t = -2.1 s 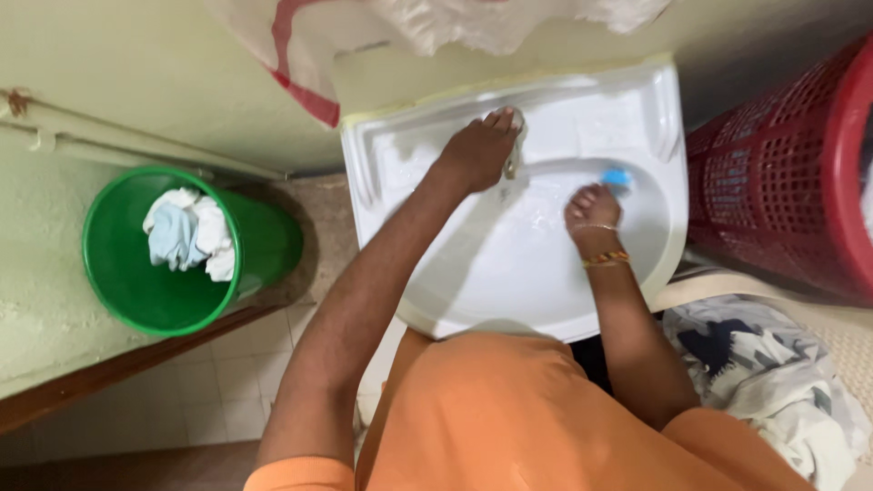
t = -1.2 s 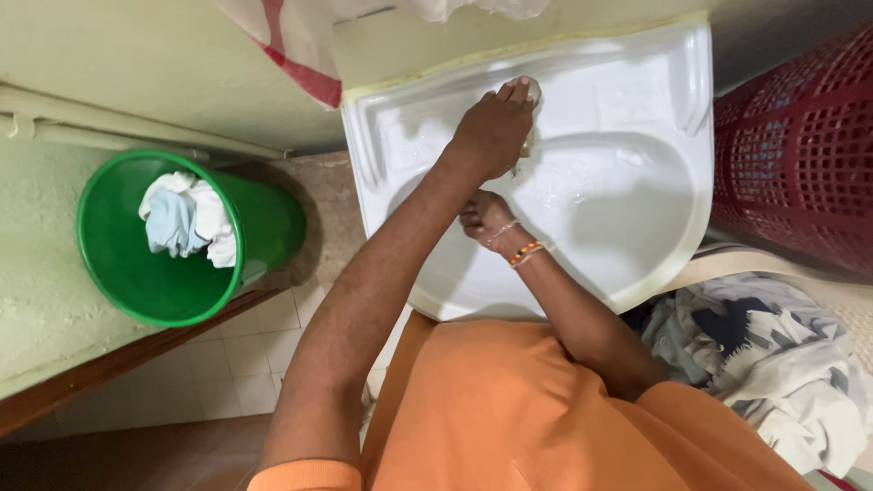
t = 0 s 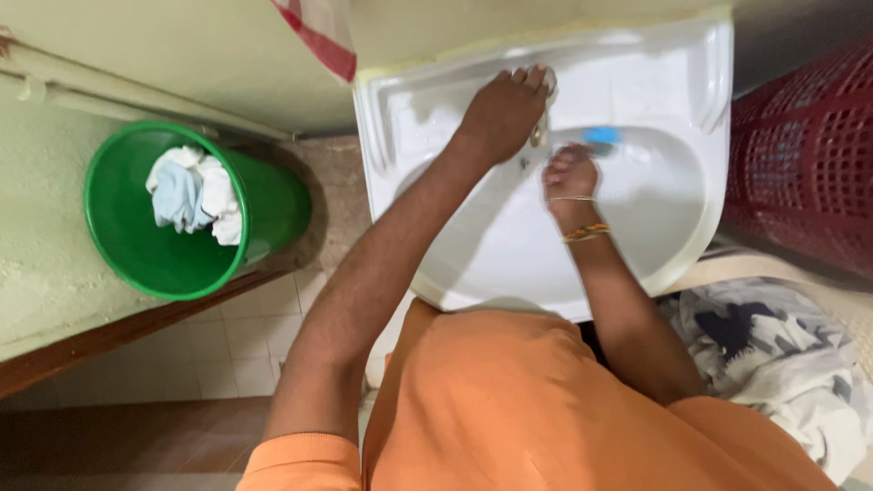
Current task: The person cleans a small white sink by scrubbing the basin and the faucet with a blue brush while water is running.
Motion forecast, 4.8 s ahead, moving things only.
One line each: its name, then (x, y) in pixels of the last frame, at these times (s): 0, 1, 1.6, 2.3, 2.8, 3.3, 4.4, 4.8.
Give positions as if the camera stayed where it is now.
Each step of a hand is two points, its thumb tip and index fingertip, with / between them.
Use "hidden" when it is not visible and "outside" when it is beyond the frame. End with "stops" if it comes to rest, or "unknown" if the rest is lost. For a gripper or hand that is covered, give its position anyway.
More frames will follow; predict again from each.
blue scrub brush: (593, 140) (496, 174) (475, 211) (451, 254) (437, 252) (523, 255) (591, 155) (529, 177)
left hand: (519, 110)/(540, 79) (524, 119)/(542, 81) (524, 120)/(525, 111) (513, 116)/(526, 108) (522, 127)/(536, 78) (516, 117)/(532, 84) stops
right hand: (567, 140)/(565, 150) (486, 177)/(482, 192) (477, 210)/(480, 214) (474, 256)/(487, 260) (459, 264)/(463, 265) (533, 258)/(542, 262) (597, 166)/(601, 170) (542, 183)/(545, 186)

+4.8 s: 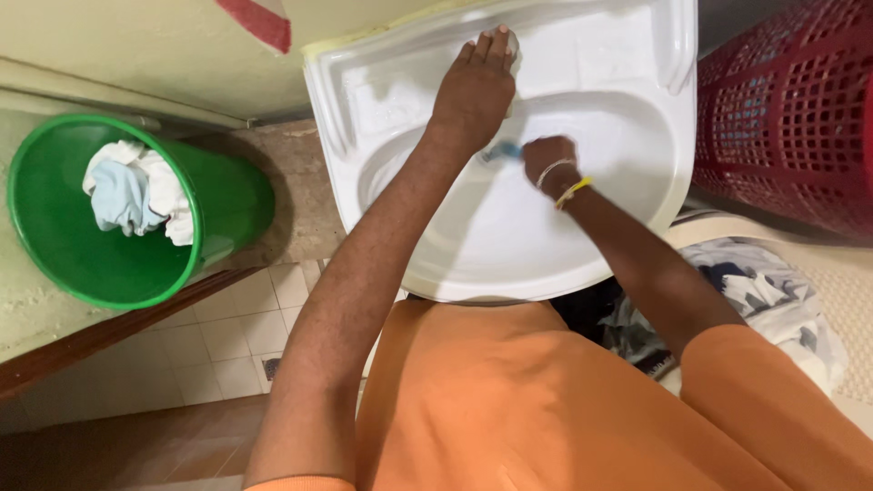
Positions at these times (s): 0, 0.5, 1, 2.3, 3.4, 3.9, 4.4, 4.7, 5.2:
blue scrub brush: (509, 151) (503, 162) (551, 123) (583, 103) (368, 167) (461, 195) (555, 223) (417, 245) (483, 227)
left hand: (496, 90)/(503, 45) (512, 62)/(486, 45) (494, 76)/(499, 39) (490, 91)/(504, 34) (477, 90)/(510, 44) (483, 90)/(507, 43) (483, 88)/(502, 39) (484, 93)/(507, 40) (500, 99)/(508, 44)
right hand: (523, 157)/(525, 160) (525, 170)/(528, 173) (538, 131)/(541, 144) (597, 112)/(594, 121) (407, 195)/(412, 195) (424, 215)/(431, 219) (526, 235)/(576, 238) (445, 256)/(462, 259) (507, 231)/(505, 231)

